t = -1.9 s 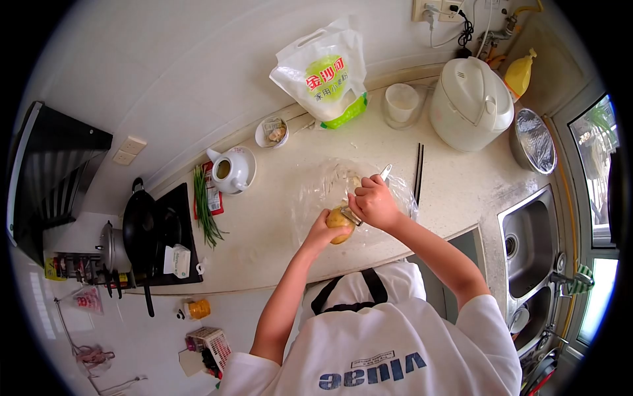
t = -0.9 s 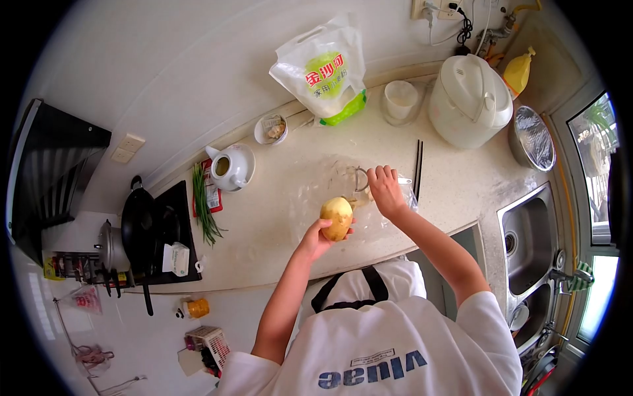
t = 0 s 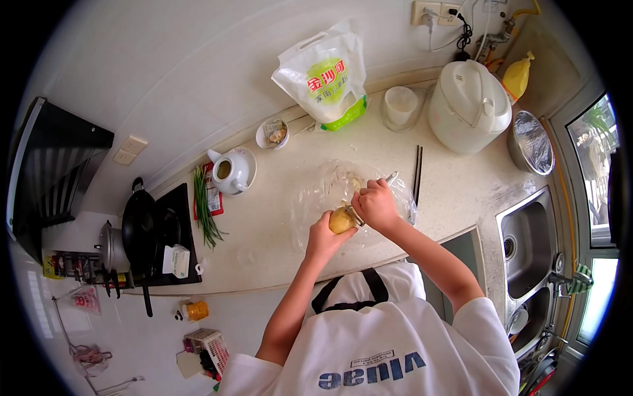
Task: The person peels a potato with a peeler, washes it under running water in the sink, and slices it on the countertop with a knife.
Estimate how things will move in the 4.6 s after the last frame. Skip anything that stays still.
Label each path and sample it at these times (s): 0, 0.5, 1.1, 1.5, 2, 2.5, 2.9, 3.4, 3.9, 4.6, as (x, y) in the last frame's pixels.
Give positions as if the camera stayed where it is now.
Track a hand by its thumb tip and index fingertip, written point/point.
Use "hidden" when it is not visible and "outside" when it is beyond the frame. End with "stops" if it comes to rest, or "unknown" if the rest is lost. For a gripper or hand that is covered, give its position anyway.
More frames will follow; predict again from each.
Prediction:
yellow potato: (341, 221) (342, 223) (345, 223) (336, 222) (339, 220) (335, 223) (339, 234) (335, 235) (339, 231) (335, 222)
metal vegetable peeler: (373, 196) (386, 185) (382, 198) (379, 190) (375, 190) (384, 189) (383, 193) (375, 199) (369, 200) (369, 200)
left hand: (355, 230)/(337, 215) (351, 234)/(334, 211) (351, 234)/(334, 210) (340, 232)/(329, 208) (345, 231)/(332, 206) (316, 222)/(338, 213) (336, 251)/(342, 220) (342, 254)/(335, 220) (347, 250)/(340, 221) (348, 234)/(327, 222)
right hand: (356, 195)/(366, 207) (366, 186)/(376, 198) (368, 193)/(376, 204) (360, 198)/(370, 192) (373, 194)/(370, 189) (380, 194)/(376, 191) (381, 195)/(378, 193) (367, 211)/(370, 206) (351, 199)/(365, 208) (350, 199)/(363, 209)

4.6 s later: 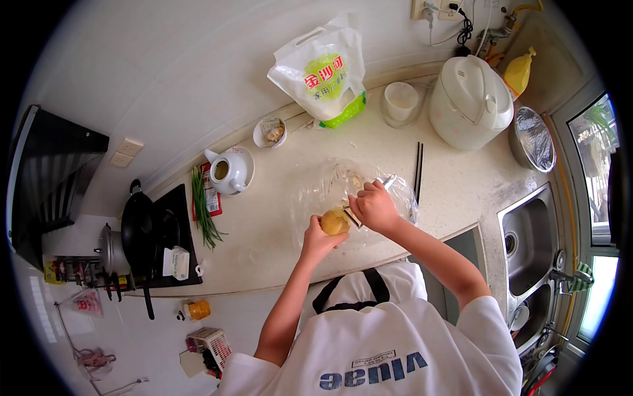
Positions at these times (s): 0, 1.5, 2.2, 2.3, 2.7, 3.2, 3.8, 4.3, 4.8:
metal vegetable peeler: (370, 200) (364, 199) (370, 199) (366, 201) (377, 191) (371, 199) (369, 194) (381, 186) (380, 190)
left hand: (348, 235)/(327, 222) (353, 233)/(341, 224) (327, 208)/(341, 218) (329, 207)/(342, 218) (330, 209)/(341, 222) (326, 208)/(338, 220) (333, 204)/(341, 216) (320, 209)/(334, 215) (317, 205)/(334, 207)
right hand: (350, 199)/(364, 209) (346, 202)/(358, 210) (351, 198)/(365, 206) (347, 201)/(360, 211) (359, 191)/(370, 200) (354, 198)/(365, 206) (355, 191)/(365, 202) (353, 203)/(374, 186) (355, 201)/(373, 192)

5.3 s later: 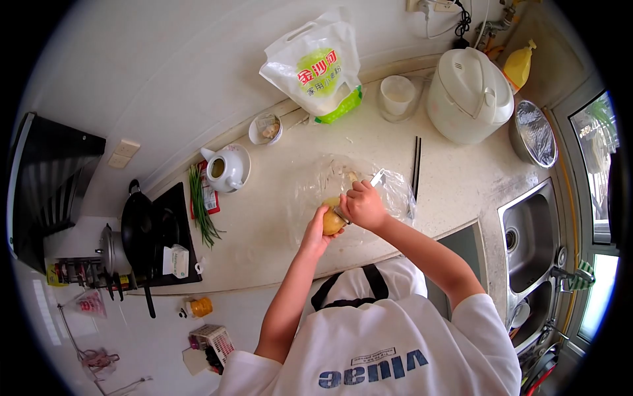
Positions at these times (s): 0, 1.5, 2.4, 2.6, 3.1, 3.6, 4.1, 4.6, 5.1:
metal vegetable peeler: (360, 195) (383, 185) (374, 180) (379, 182) (359, 198) (376, 187) (371, 197) (363, 194) (382, 182)
right hand: (342, 196)/(354, 205) (355, 195)/(374, 190) (356, 179)/(367, 189) (353, 192)/(371, 188) (338, 203)/(352, 209) (350, 196)/(366, 193) (351, 196)/(364, 205) (345, 201)/(357, 209) (360, 185)/(372, 187)

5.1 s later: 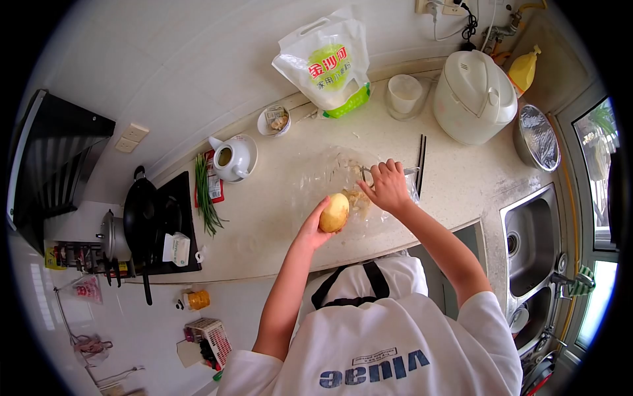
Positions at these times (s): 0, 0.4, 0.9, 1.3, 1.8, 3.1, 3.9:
metal vegetable peeler: (387, 174) (366, 191) (367, 182) (384, 174) (365, 182) (384, 175) (380, 173)
right hand: (365, 177)/(377, 179) (346, 193)/(360, 202) (349, 185)/(361, 194) (364, 172)/(374, 183) (346, 185)/(359, 195) (363, 177)/(376, 181) (367, 182)/(372, 174)

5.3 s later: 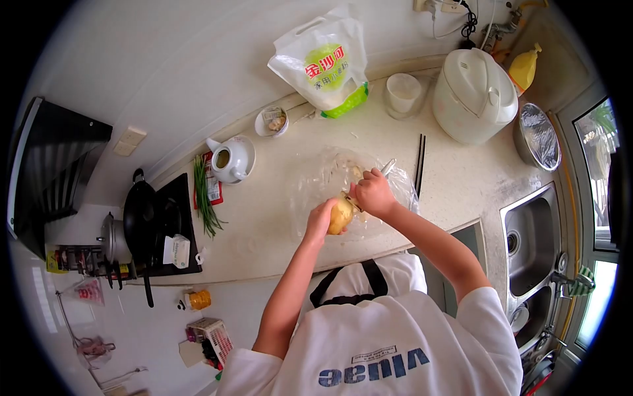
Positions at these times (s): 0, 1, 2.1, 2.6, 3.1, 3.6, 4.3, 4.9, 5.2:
metal vegetable peeler: (370, 183) (377, 172) (384, 171) (367, 183) (391, 172) (381, 174) (366, 185) (362, 187) (367, 185)
left hand: (334, 198)/(343, 206) (322, 187)/(345, 192) (324, 186)/(336, 195) (332, 186)/(339, 195) (329, 187)/(339, 197) (322, 188)/(341, 196) (330, 188)/(341, 198) stops
right hand: (352, 186)/(365, 196) (351, 182)/(368, 174) (354, 186)/(375, 172) (344, 187)/(358, 195) (368, 171)/(380, 179) (352, 186)/(371, 175) (346, 186)/(360, 196) (342, 190)/(353, 201) (349, 184)/(358, 195)

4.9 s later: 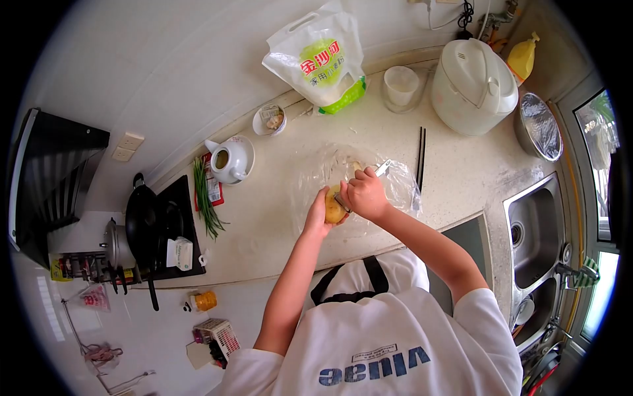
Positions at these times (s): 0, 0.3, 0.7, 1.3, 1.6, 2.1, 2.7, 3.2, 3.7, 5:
yellow potato: (335, 205) (335, 206) (329, 206) (334, 204) (325, 205) (334, 204) (328, 208) (334, 212) (332, 215) (307, 234)
metal vegetable peeler: (363, 183) (368, 180) (383, 172) (366, 178) (383, 171) (366, 183) (382, 174) (363, 186) (383, 170) (376, 185)
left hand: (324, 186)/(339, 195) (328, 189)/(340, 198) (319, 189)/(337, 201) (323, 188)/(334, 195) (315, 187)/(332, 197) (328, 186)/(339, 197) (317, 190)/(335, 200) (328, 191)/(341, 204) (323, 198)/(338, 206) (285, 218)/(320, 232)
right hand: (342, 186)/(354, 197) (349, 180)/(359, 191) (363, 169)/(374, 179) (348, 175)/(361, 185) (359, 177)/(373, 178) (344, 188)/(357, 196) (360, 172)/(370, 182) (342, 186)/(354, 195) (361, 173)/(373, 178) (361, 188)/(365, 183)

